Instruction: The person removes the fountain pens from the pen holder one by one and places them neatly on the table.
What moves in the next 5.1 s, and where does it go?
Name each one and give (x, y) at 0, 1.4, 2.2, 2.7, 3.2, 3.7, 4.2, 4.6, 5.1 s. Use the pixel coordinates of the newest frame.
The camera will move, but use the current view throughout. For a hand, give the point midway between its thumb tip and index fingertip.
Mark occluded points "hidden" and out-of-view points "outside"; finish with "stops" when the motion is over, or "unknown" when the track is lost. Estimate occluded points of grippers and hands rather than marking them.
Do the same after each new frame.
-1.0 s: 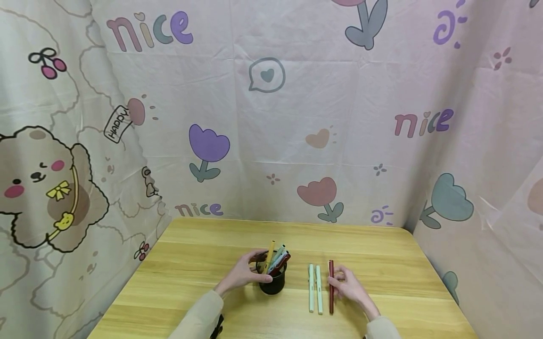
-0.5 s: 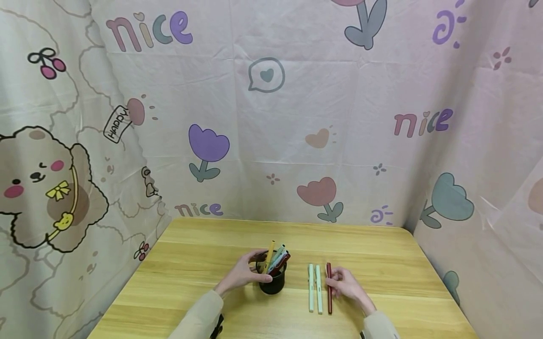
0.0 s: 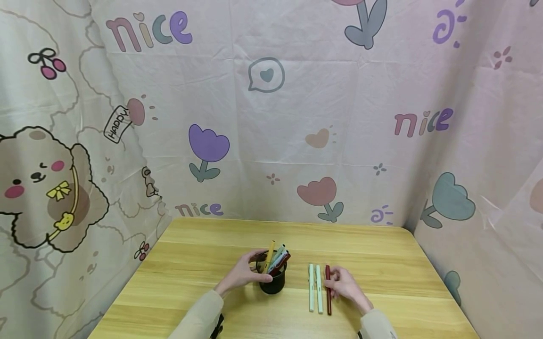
right hand: (322, 283) (322, 282) (321, 281) (323, 277) (297, 266) (280, 259) stops

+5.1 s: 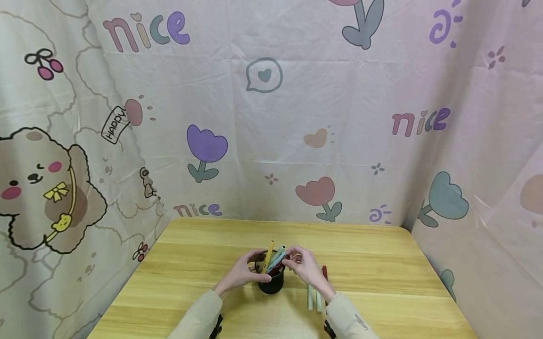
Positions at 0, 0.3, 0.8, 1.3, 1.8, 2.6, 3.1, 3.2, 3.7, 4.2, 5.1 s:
dark red fountain pen: (279, 266) (280, 266) (285, 263) (291, 260) (302, 254) (322, 255) (335, 265) (338, 265) (342, 274) (340, 282) (338, 289)
right hand: (279, 262) (280, 261) (289, 257) (296, 253) (312, 246) (320, 253) (334, 255) (336, 256) (336, 263) (336, 273) (331, 282)

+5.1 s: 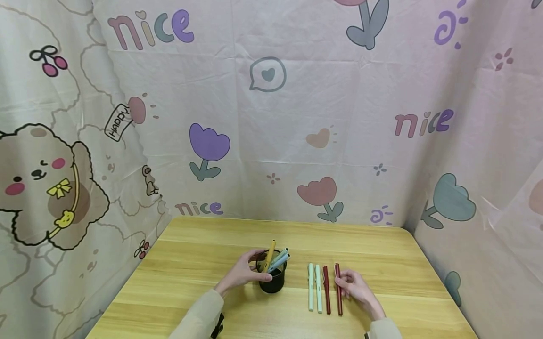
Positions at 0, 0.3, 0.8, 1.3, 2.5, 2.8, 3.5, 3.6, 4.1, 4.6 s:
right hand: (332, 283) (331, 284) (331, 283) (330, 284) (330, 282) (330, 283) (330, 282) (330, 282) (330, 276) (292, 263)

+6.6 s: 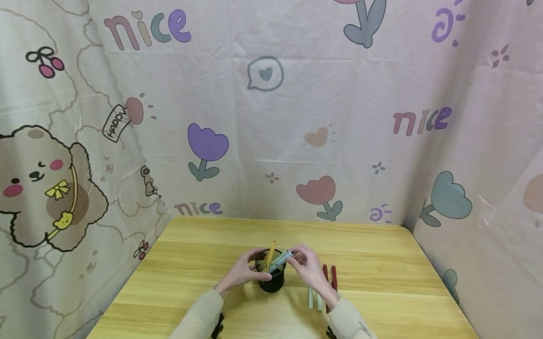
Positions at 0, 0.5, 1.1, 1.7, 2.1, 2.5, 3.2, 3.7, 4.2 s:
light blue fountain pen: (281, 262) (287, 258) (294, 255) (304, 253) (314, 251) (328, 255) (339, 261) (347, 269) (349, 277)
right hand: (281, 259) (290, 256) (300, 250) (311, 247) (314, 251) (326, 250) (337, 254) (342, 263) (340, 268)

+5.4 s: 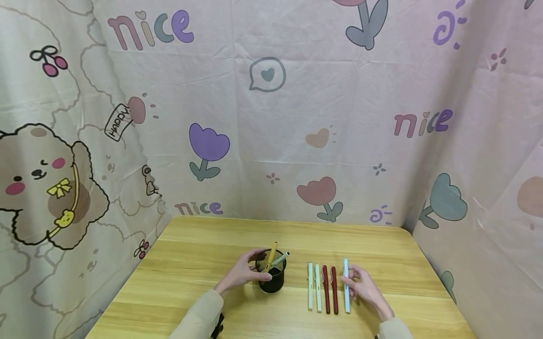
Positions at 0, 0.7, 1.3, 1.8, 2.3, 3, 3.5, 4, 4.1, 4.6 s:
right hand: (339, 278) (339, 283) (338, 283) (338, 283) (338, 283) (339, 282) (339, 282) (339, 276) (339, 272) (308, 259)

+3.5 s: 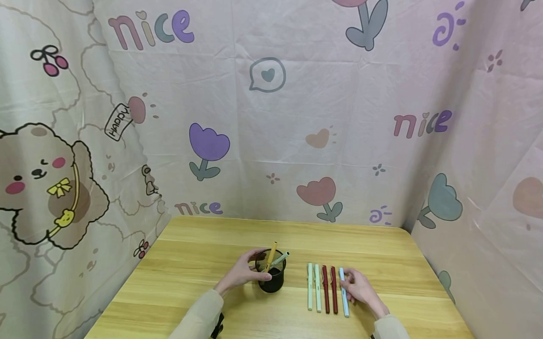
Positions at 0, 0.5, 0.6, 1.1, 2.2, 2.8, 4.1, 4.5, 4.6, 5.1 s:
pale green fountain pen: (279, 260) (279, 260) (279, 260) (279, 260) (279, 260) (281, 261) (291, 257) (299, 254) (300, 254) (315, 255)
right hand: (338, 282) (339, 275) (338, 272) (308, 259) (276, 261) (279, 259) (297, 251) (307, 250) (309, 250) (325, 249)

